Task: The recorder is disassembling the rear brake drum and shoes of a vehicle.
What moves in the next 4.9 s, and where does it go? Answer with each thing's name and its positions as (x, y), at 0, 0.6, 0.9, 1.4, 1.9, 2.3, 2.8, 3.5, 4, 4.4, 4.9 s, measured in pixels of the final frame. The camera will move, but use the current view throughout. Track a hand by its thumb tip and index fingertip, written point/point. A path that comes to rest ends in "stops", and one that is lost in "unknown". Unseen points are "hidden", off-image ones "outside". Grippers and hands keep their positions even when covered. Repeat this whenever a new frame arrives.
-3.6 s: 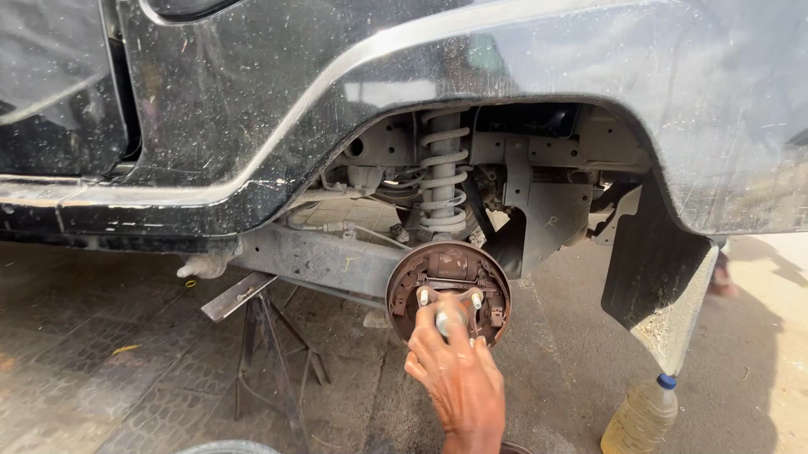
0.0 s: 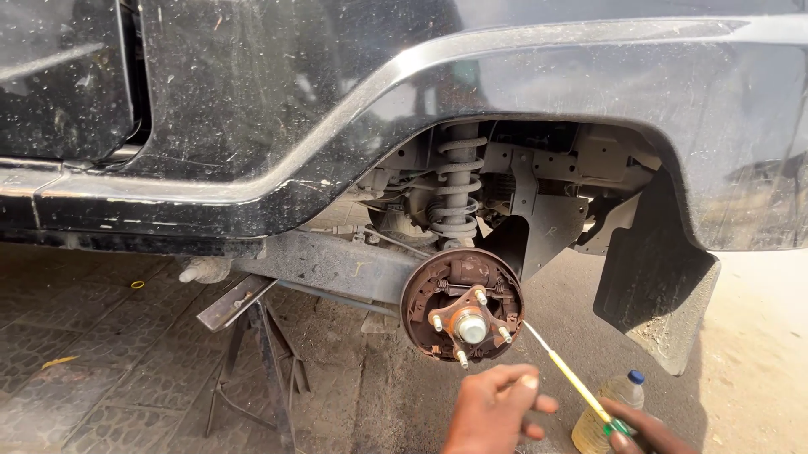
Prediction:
green-handled screwdriver with yellow shaft: (583, 391) (541, 376) (541, 368) (539, 364) (533, 352) (552, 359) (550, 356) (538, 343) (540, 343) (543, 345) (554, 336)
left hand: (527, 380)/(532, 377) (514, 346)/(522, 339) (514, 337)/(522, 335) (513, 334)/(523, 339) (529, 334)/(545, 352) (537, 328)/(554, 341) (532, 325)/(551, 339) (522, 318)/(542, 324) (525, 320)/(545, 330) (530, 324)/(554, 324) (529, 322)/(552, 327)
right hand: (610, 428)/(603, 401) (547, 397)/(553, 367) (551, 391)/(551, 358) (549, 390)/(552, 359) (545, 374)/(557, 354) (636, 335)/(636, 327) (581, 281)/(604, 271) (564, 347)/(552, 337) (547, 337)/(540, 359) (548, 333)/(550, 367) (557, 325)/(570, 364)

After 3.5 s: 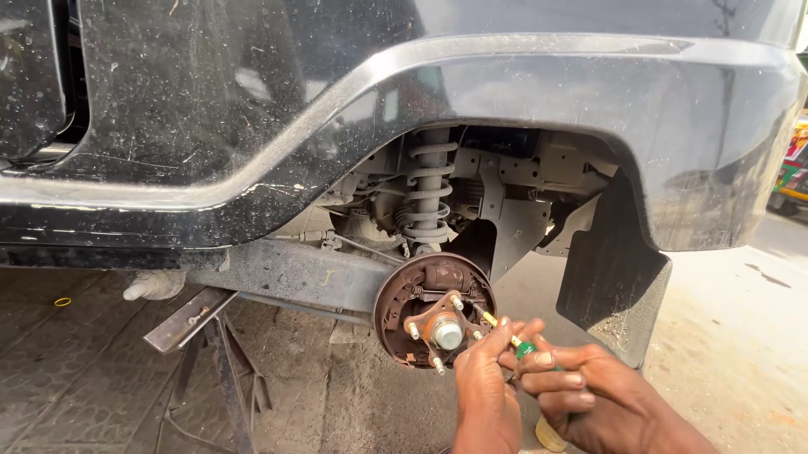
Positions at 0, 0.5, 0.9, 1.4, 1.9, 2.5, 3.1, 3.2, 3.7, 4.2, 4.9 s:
green-handled screwdriver with yellow shaft: (519, 344) (522, 345) (524, 347) (533, 337) (524, 335) (529, 353) (528, 338) (528, 337) (506, 321) (510, 323) (507, 334)
left hand: (503, 320)/(521, 325) (506, 322)/(525, 331) (510, 326)/(534, 325) (509, 324)/(531, 327) (498, 320)/(514, 328) (504, 334)/(514, 333) (501, 322)/(512, 324) (501, 322)/(513, 324) (491, 318)/(499, 318) stops
right hand: (543, 347)/(532, 338) (528, 338)/(524, 361) (529, 334)/(534, 369) (536, 325)/(550, 363) (527, 329)/(530, 361) (534, 350)/(536, 371) (531, 334)/(539, 359) (528, 334)/(540, 356) (534, 347)/(541, 336) (518, 321)/(533, 341) (516, 341)/(520, 356)

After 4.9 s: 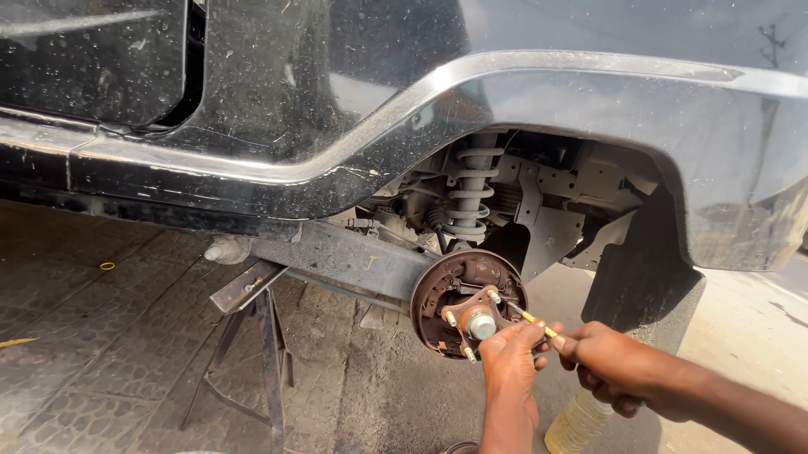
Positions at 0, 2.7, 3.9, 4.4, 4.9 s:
rusty four-stud wheel hub: (480, 323) (516, 306) (512, 337) stops
left hand: (539, 322)/(549, 324) (524, 344)/(541, 296) outside outside (524, 380)/(482, 336)

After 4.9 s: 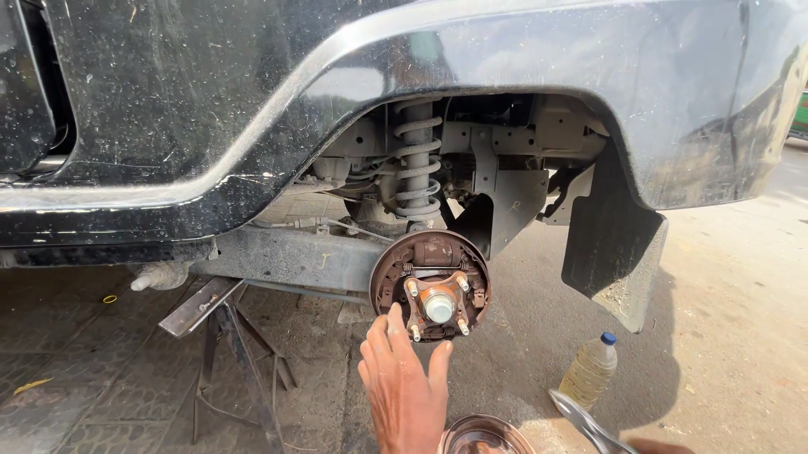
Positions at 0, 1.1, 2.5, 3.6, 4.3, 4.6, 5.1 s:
steel pliers: hidden (479, 304) (520, 304) (437, 385) (403, 329) (399, 328) (396, 325)
left hand: (441, 346)/(394, 310) (385, 361)/(367, 352) (363, 364)/(350, 350) (294, 335)/(287, 322) (286, 333)/(281, 321) stops

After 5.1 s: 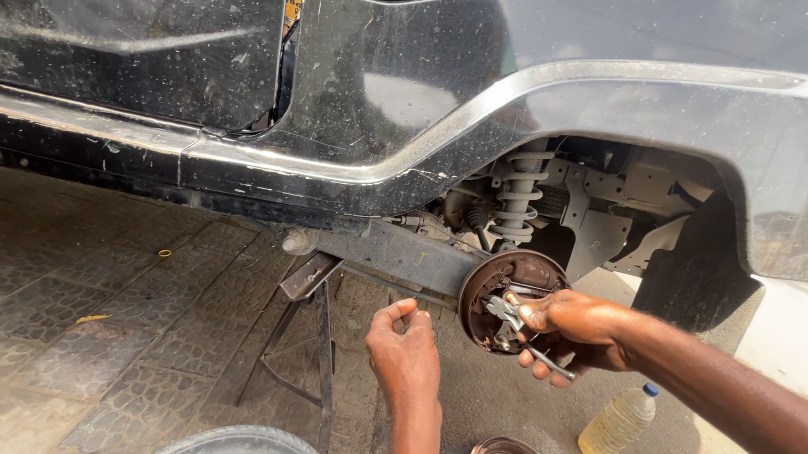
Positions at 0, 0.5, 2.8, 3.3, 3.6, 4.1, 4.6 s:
green-handled screwdriver with yellow shaft: hidden hidden hidden hidden hidden (663, 341) (539, 278)
left hand: (420, 313)/(410, 302) (424, 314)/(414, 306) (399, 406)/(390, 403) unknown

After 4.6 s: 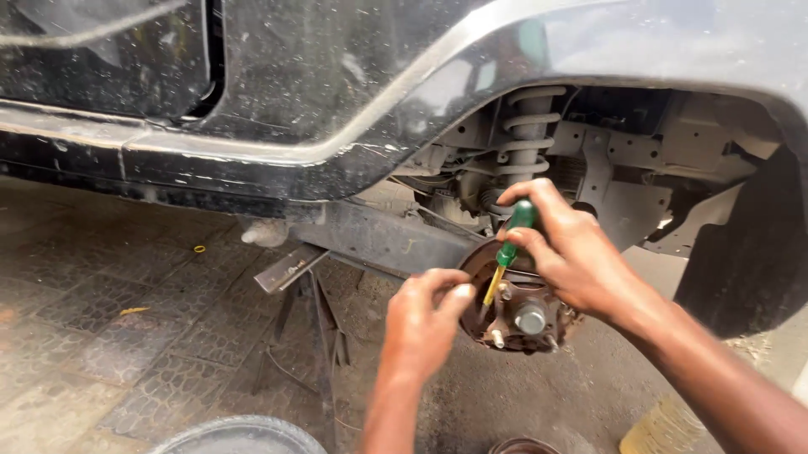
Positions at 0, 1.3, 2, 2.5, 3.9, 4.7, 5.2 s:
green-handled screwdriver with yellow shaft: (506, 255) (476, 246) (472, 247) (475, 246) (489, 252) (478, 247) (480, 249)
left hand: (461, 292)/(456, 280) (474, 268)/(465, 254) (464, 280)/(440, 258) (455, 299)/(451, 289) (456, 299)/(453, 292) (466, 282)/(447, 253) (464, 280)/(453, 260)
right hand: (514, 229)/(509, 200) (447, 154)/(436, 168) (451, 169)/(451, 199) (475, 150)/(466, 187) (506, 154)/(498, 187) (469, 172)/(455, 195) (492, 147)/(505, 199)

